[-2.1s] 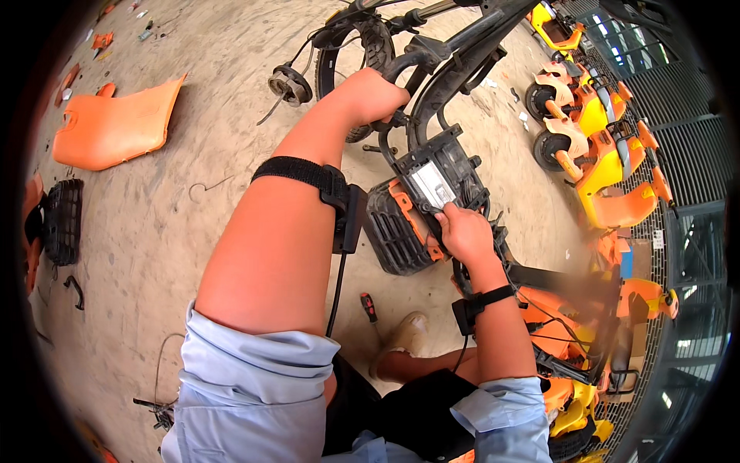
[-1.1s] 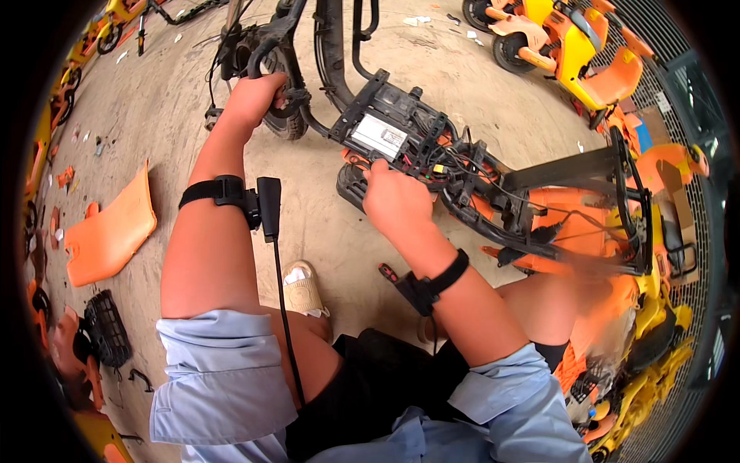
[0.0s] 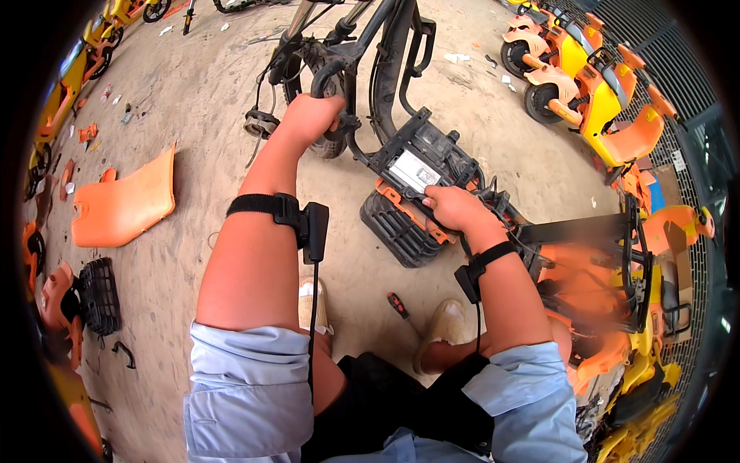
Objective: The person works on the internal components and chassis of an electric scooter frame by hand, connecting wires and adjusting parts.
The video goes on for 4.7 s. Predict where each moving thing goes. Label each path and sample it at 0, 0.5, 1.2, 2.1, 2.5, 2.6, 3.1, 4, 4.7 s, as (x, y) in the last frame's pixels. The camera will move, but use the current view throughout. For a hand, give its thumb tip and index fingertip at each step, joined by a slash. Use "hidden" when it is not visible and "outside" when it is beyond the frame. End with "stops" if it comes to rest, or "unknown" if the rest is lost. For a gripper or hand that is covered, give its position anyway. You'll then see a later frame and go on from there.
left hand: (340, 104)/(332, 122) (334, 105)/(329, 122) (340, 111)/(333, 124) (341, 108)/(335, 125) (341, 108)/(334, 125) (342, 107)/(335, 123) (333, 104)/(326, 120) (345, 106)/(339, 120) (334, 95)/(320, 111)
right hand: (427, 201)/(433, 204) (410, 215)/(417, 213) (422, 213)/(427, 212) (428, 205)/(434, 203) (424, 205)/(431, 204) (422, 210)/(429, 209) (417, 211)/(419, 208) (432, 204)/(436, 203) (411, 215)/(417, 207)

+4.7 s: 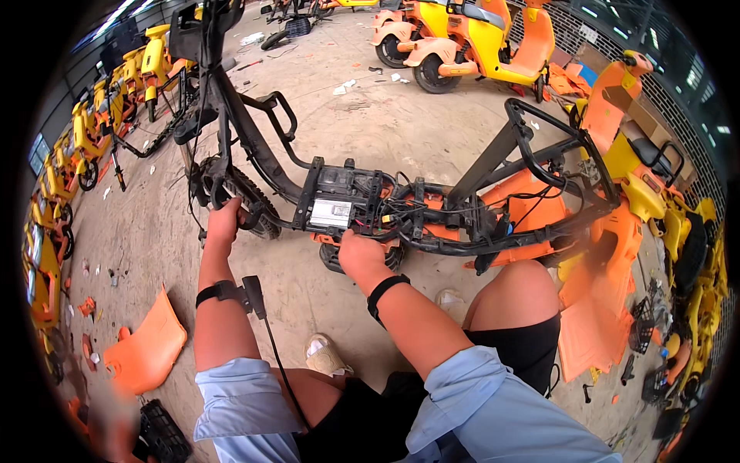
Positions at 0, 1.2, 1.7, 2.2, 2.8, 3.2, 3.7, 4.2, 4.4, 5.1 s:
black stripped electric scooter frame: (339, 199) (331, 202) (334, 201) (327, 203) stops
left hand: (238, 196)/(236, 214) (247, 202)/(250, 214) (245, 198)/(250, 211) (246, 198)/(252, 211) (248, 199)/(250, 211) (249, 198)/(254, 211) (241, 196)/(240, 214) (246, 197)/(246, 213) (247, 198)/(249, 213) (248, 199)/(253, 206)
right hand: (348, 247)/(352, 238) (350, 235)/(362, 232) (345, 243)/(358, 246) (356, 233)/(367, 232) (354, 228)/(363, 224) (353, 235)/(364, 234) (340, 243)/(352, 247) (359, 231)/(365, 227) (359, 231)/(364, 225) (355, 236)/(367, 235)

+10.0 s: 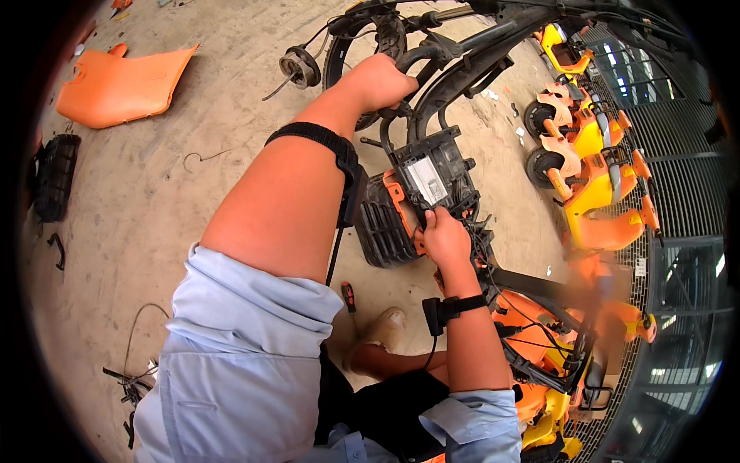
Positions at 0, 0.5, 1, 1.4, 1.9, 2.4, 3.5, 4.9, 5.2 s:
right hand: (429, 213)/(434, 223) (431, 209)/(439, 215) (423, 218)/(434, 222) (409, 230)/(424, 229) (431, 222)/(440, 221) (428, 225)/(436, 219) (412, 217)/(416, 225) (418, 225)/(428, 221) (401, 227)/(415, 228)

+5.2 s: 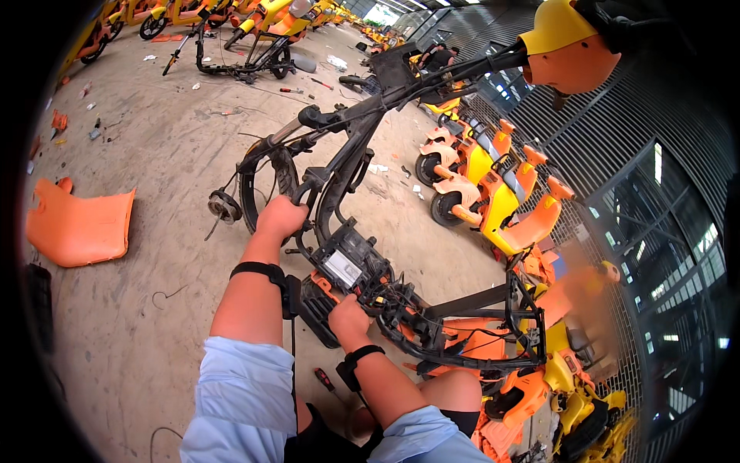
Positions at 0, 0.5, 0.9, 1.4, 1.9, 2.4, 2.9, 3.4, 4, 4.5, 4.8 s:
right hand: (339, 308)/(350, 305) (354, 293)/(362, 296) (352, 295)/(359, 295) (351, 294)/(356, 296) (345, 309)/(352, 305) (353, 291)/(357, 298) (358, 294)/(359, 291) (358, 292)/(357, 290) (354, 304)/(358, 300) (351, 296)/(358, 303) (352, 294)/(359, 294)

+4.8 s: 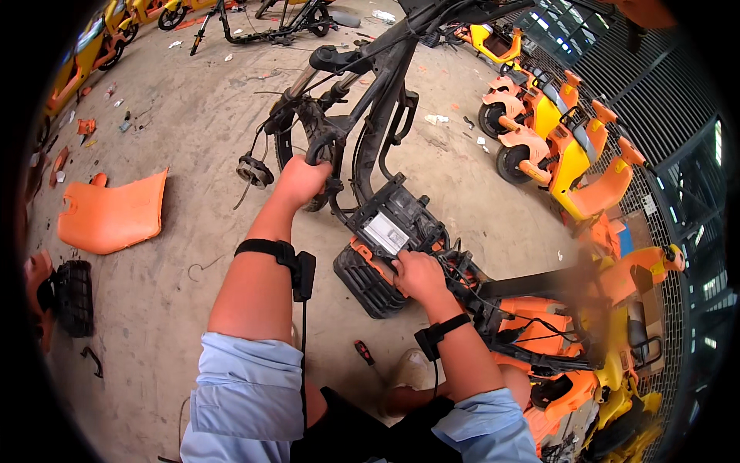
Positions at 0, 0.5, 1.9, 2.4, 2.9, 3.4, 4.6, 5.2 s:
left hand: (327, 165)/(322, 179) (327, 166)/(322, 179) (332, 167)/(325, 182) (329, 165)/(325, 181) (331, 167)/(325, 181) (330, 166)/(323, 183) (311, 156)/(305, 173) (302, 156)/(297, 171)
right hand: (396, 263)/(404, 264) (399, 258)/(404, 258) (398, 260)/(405, 263) (409, 253)/(408, 254) (405, 272)/(409, 261) (397, 275)/(407, 267) (460, 314)/(457, 310) (456, 306)/(450, 304)

